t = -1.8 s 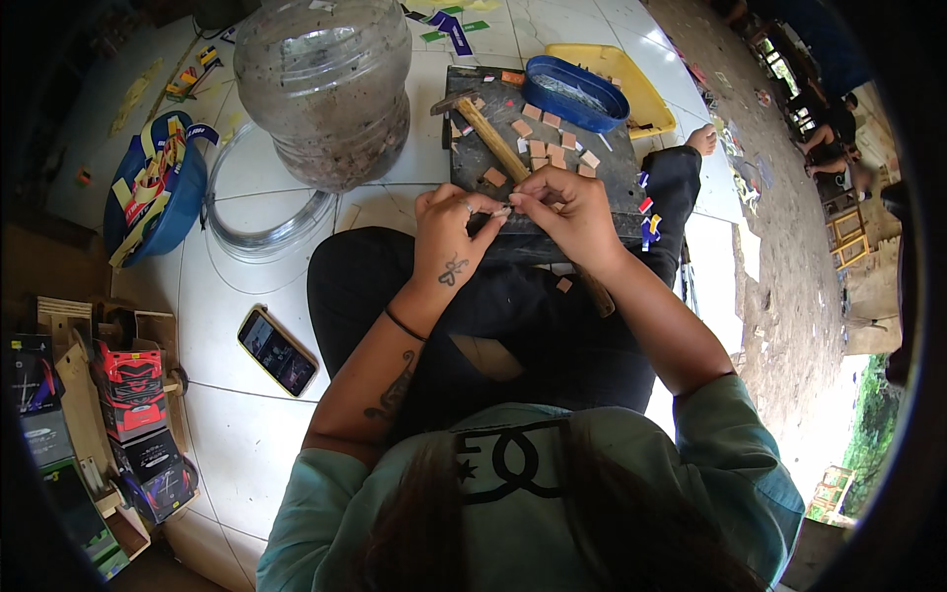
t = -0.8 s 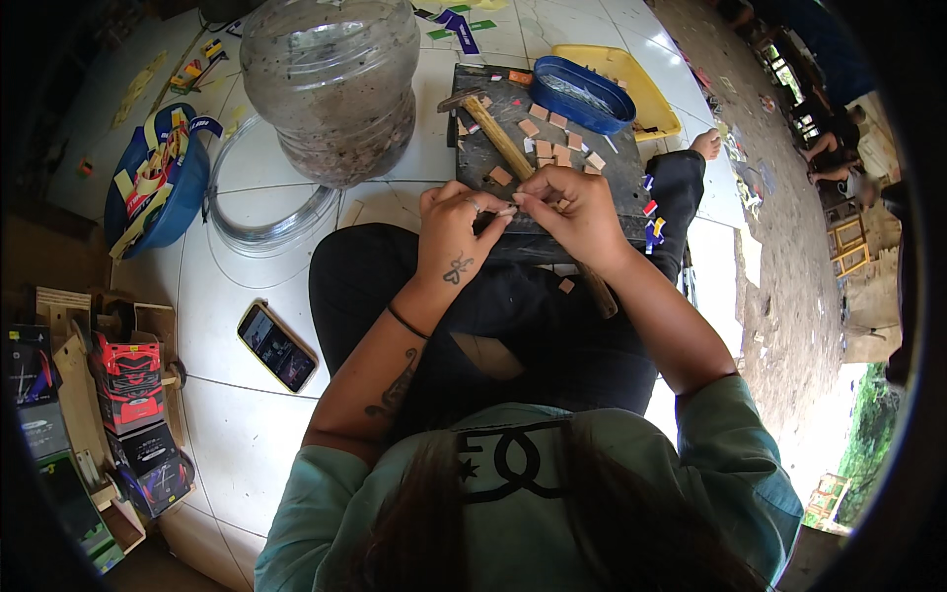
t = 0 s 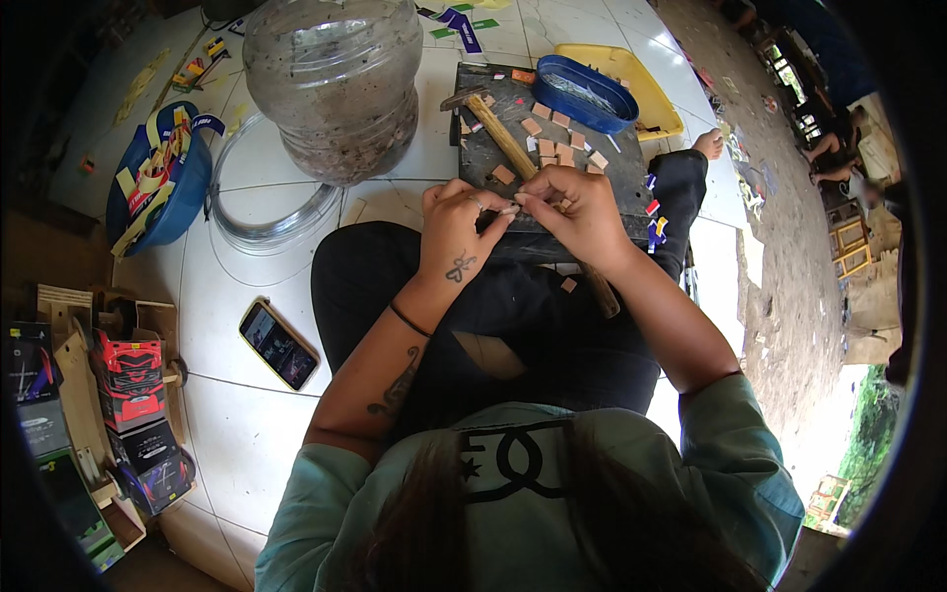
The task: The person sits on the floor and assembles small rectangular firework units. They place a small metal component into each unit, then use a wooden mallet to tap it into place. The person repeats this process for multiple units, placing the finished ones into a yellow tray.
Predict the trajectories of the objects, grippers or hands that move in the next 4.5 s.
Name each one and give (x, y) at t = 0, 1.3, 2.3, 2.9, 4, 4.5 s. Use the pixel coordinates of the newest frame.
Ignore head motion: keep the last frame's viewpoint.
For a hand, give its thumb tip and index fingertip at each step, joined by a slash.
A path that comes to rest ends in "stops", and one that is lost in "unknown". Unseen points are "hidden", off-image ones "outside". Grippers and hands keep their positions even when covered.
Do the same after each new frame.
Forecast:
wooden-handled hammer: (515, 154) (582, 201) (569, 196) (529, 166) stops
small tan square piece: (509, 210) (512, 200) (504, 192) (521, 208) (532, 202) (540, 209)
thin metal pin: (516, 204) (528, 202) (523, 202) (531, 203) (539, 195) (549, 204)
left hand: (508, 216)/(503, 209) (516, 203)/(507, 205) (511, 199)/(507, 198) (524, 220)/(520, 215) (533, 203)/(540, 220) (539, 210)/(547, 238)
right hand: (522, 200)/(526, 198) (652, 329)/(650, 286) (621, 301)/(626, 253) (542, 199)/(545, 198) (547, 180)/(546, 194) (557, 186)/(555, 203)

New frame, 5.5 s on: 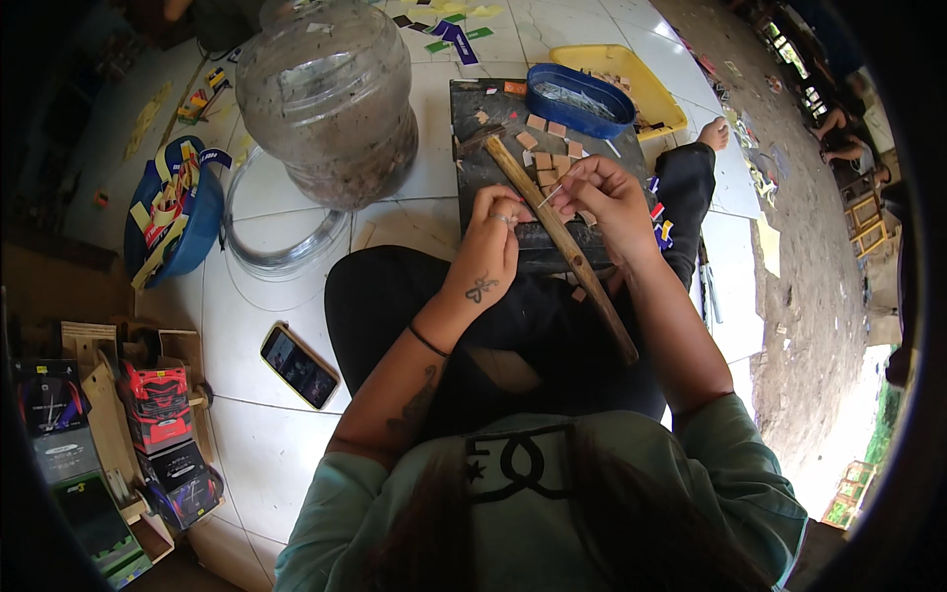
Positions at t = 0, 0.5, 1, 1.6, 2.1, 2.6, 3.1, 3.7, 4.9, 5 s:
wooden-handled hammer: (528, 191) (528, 191) (528, 191) (528, 191) (528, 191) (528, 191) (528, 191) (530, 194) (600, 248) (599, 246)
thin metal pin: (549, 197) (523, 220) (516, 220) (515, 222) (515, 223) (514, 223) (514, 223) (526, 217) stops
left hand: (512, 228)/(526, 214) (505, 233)/(502, 226) (506, 233)/(501, 227) (507, 234)/(501, 225) (508, 233)/(501, 226) (508, 234)/(501, 226) (508, 236)/(501, 227) (513, 220)/(508, 219) stops
right hand: (567, 181)/(563, 177) (533, 208)/(537, 204) (525, 214)/(528, 209) (524, 216)/(528, 211) (524, 216)/(526, 213) (525, 218)/(527, 214) (523, 219)/(524, 214) (566, 257)/(573, 210) (662, 351)/(665, 305) (660, 351)/(662, 305)

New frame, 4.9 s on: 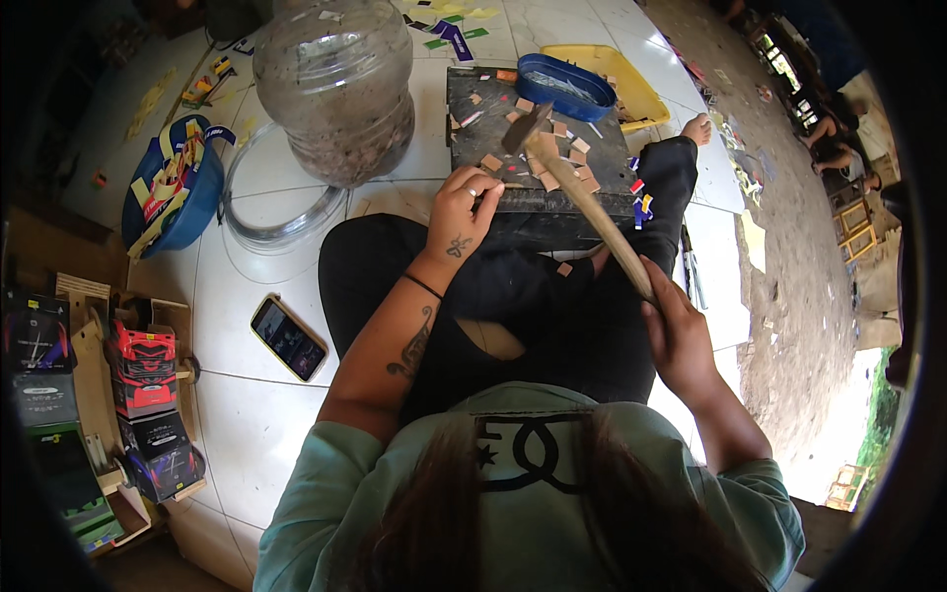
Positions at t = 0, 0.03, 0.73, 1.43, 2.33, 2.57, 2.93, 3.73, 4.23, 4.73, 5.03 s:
wooden-handled hammer: (580, 195) (579, 193) (577, 191) (542, 156) (567, 128) stops
small tan square piece: hidden hidden hidden hidden hidden hidden (506, 121) (485, 185) (497, 193) stops
left hand: (500, 185)/(495, 186) (499, 186)/(495, 187) (498, 187)/(494, 187) (490, 178)/(487, 181) (514, 155)/(510, 137) (513, 128)/(498, 115) (512, 129)/(506, 116) (491, 193)/(488, 179) (500, 199)/(494, 194) stops
right hand: (646, 306)/(645, 258) (644, 306)/(643, 259) (639, 303)/(636, 256) (577, 242)/(580, 193) (615, 64)/(609, 60) (564, 98)/(565, 91) (559, 98)/(558, 91) (579, 86)/(580, 84) (514, 174)/(517, 172) (511, 185)/(515, 182) (512, 186)/(514, 181)

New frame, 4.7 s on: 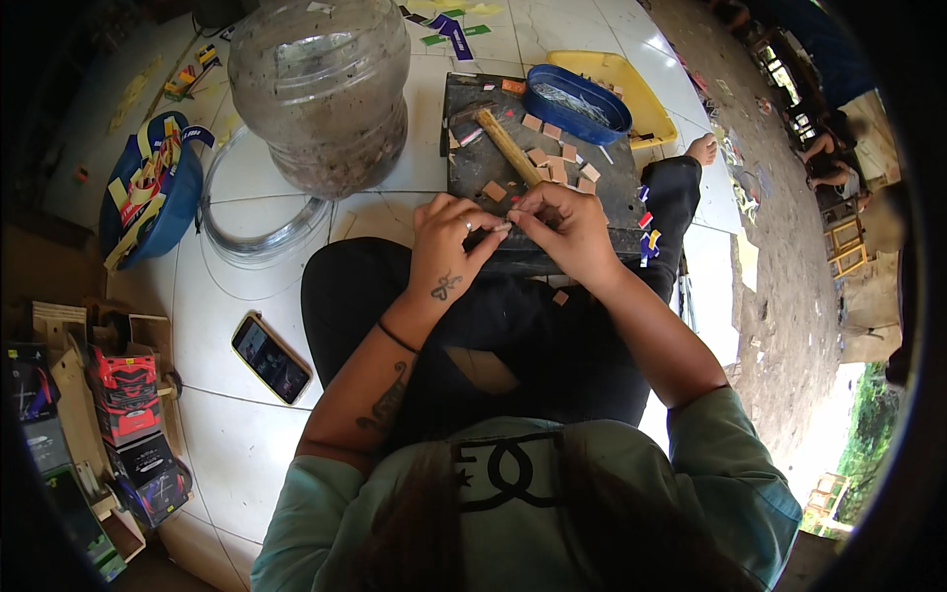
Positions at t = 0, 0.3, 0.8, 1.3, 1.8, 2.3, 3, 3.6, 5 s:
wooden-handled hammer: (521, 163) (521, 163) (527, 171) (584, 206) (574, 272) (555, 204) (528, 173) stops
small tan square piece: (502, 228) (502, 227) (508, 218) (509, 215) (492, 213) (484, 214) (494, 233) (529, 203) (550, 236)
thin metal pin: (511, 222) (511, 223) (524, 221) (525, 217) hidden hidden hidden (539, 192) (559, 222)
left hand: (503, 235)/(496, 228) (499, 235)/(495, 227) (509, 224)/(503, 222) (510, 214)/(503, 217) (497, 217)/(493, 219) (485, 216)/(482, 215) (501, 235)/(492, 235) (528, 206)/(537, 210) (545, 240)/(556, 253)
right hand: (514, 217)/(519, 214) (515, 219)/(518, 214) (569, 253)/(580, 205) (648, 357)/(647, 323) (648, 403)/(655, 359) (604, 334)/(615, 285) (509, 212)/(511, 206) (553, 177)/(543, 182) (572, 202)/(575, 214)

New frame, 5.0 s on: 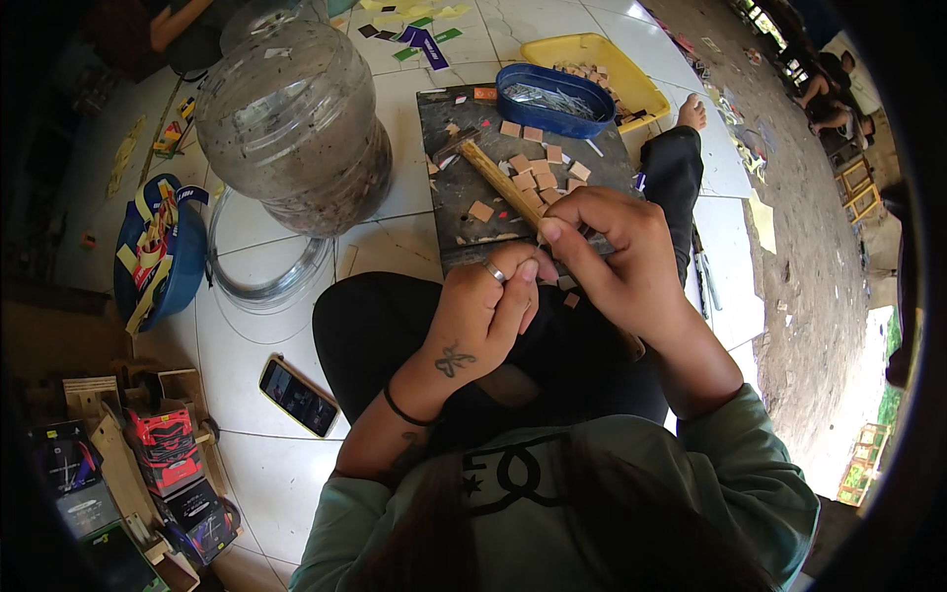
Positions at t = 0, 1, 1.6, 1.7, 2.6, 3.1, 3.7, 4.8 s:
small tan square piece: (534, 259) (526, 263) (529, 264) (529, 265) (516, 242) (493, 247) (494, 251) (494, 239)
thin metal pin: (540, 246) (532, 253) (534, 255) (535, 256) (520, 232) (513, 234) (498, 238) (510, 235)
left hand: (528, 266)/(545, 274) (518, 268)/(530, 254) (519, 273)/(532, 256) (521, 273)/(535, 255) (511, 252)/(524, 249) (494, 252)/(493, 235) (496, 260)/(488, 250) (493, 243)/(488, 240)
right hand: (548, 226)/(555, 235) (538, 244)/(535, 246) (547, 236)/(531, 249) (549, 235)/(531, 248) (533, 223)/(525, 233) (533, 213)/(527, 207) (515, 238)/(520, 234) (528, 252)/(526, 210)

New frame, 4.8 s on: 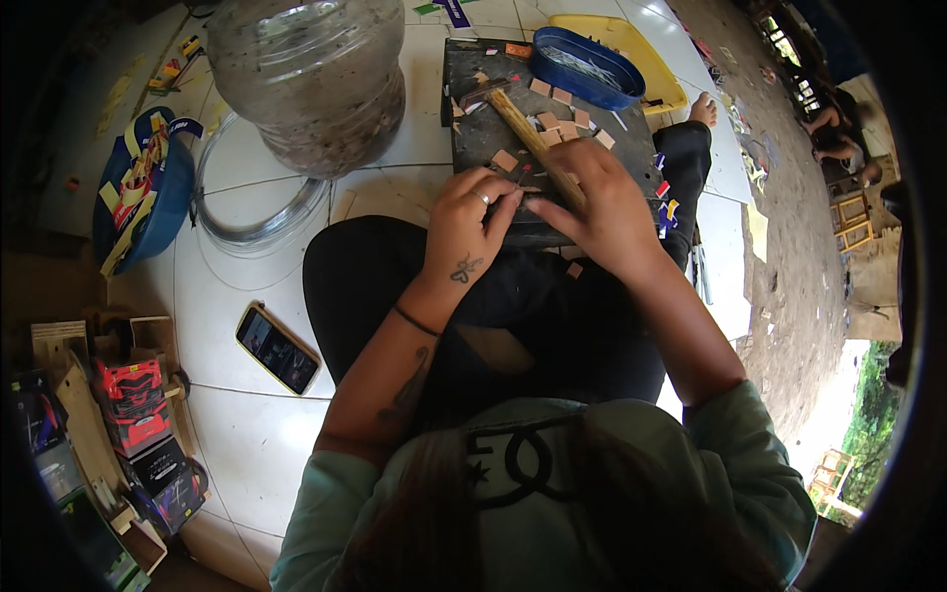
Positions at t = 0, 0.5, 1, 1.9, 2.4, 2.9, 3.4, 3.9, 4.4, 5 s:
thin metal pin: (531, 189) (566, 209) (625, 233) (695, 243) (660, 216) (556, 188) (539, 189) (534, 192) (534, 189) (546, 196)
small tan square piece: (574, 269) (574, 269) (574, 269) (576, 259) (573, 273) (523, 190) (527, 197) (526, 197) (526, 195) (532, 192)
left hand: (512, 196)/(508, 191) (533, 211)/(528, 207) (518, 352)/(520, 350) (557, 300)/(560, 295) (568, 284)/(567, 271) (532, 206)/(522, 191) (524, 207)/(521, 195) (522, 207)/(519, 198) (522, 208)/(519, 199) (532, 196)/(526, 193)
right hand: (548, 209)/(554, 165) (571, 223)/(581, 176) (640, 222)/(627, 210) (714, 232)/(708, 213) (678, 203)/(672, 186) (575, 179)/(573, 172) (550, 186)/(551, 180) (545, 193)/(546, 187) (548, 196)/(546, 189) (575, 217)/(596, 173)

